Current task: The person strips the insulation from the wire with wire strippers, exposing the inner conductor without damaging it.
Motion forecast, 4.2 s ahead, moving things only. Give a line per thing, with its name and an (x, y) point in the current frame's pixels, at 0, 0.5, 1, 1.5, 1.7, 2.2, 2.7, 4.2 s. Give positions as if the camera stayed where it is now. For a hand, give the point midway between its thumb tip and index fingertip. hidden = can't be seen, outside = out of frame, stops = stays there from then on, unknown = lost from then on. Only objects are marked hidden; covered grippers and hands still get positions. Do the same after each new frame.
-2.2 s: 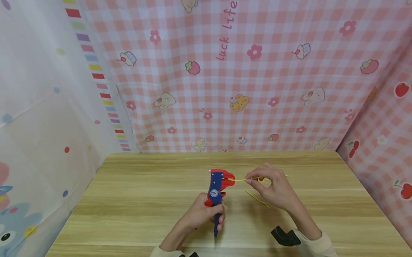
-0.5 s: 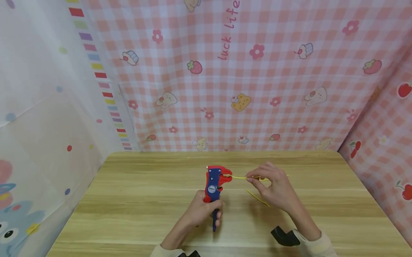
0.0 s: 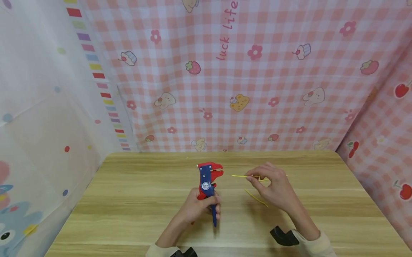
red and blue wire stripper: (206, 187) (201, 184) (198, 182) (197, 181) (196, 180) stops
yellow wire: (255, 176) (251, 177) (255, 178) (259, 179) (258, 180) (258, 181) (261, 184) (263, 187)
left hand: (219, 196) (215, 193) (212, 190) (210, 188) (209, 187) stops
right hand: (244, 176) (245, 175) (249, 175) (251, 176) (252, 176) (254, 179) (256, 181) (258, 184)

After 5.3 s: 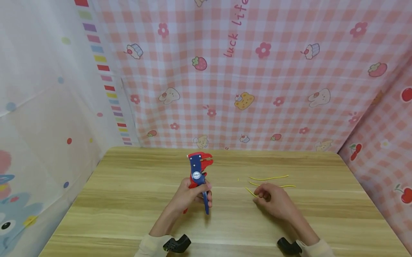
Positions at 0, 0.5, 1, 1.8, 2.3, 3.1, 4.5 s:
red and blue wire stripper: (197, 176) (197, 177) (198, 177) (199, 178) (202, 180) (206, 183) (211, 188)
yellow wire: (263, 201) (264, 200) (265, 196) (260, 191) (259, 185) (256, 181) (250, 174)
left hand: (210, 183) (211, 184) (211, 184) (212, 186) (215, 188) (217, 192) (223, 198)
right hand: (252, 194) (253, 195) (254, 191) (248, 183) (246, 180) (244, 176) (242, 174)

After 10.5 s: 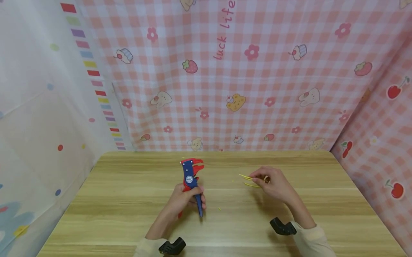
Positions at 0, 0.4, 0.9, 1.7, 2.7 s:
red and blue wire stripper: (189, 181) (185, 179) (178, 177) (173, 180) (172, 184)
yellow wire: (260, 179) (263, 181) (263, 183) (264, 188) (265, 194)
left hand: (202, 183) (199, 185) (191, 183) (181, 186) (176, 191)
right hand: (248, 177) (251, 178) (251, 182) (255, 188) (251, 192)

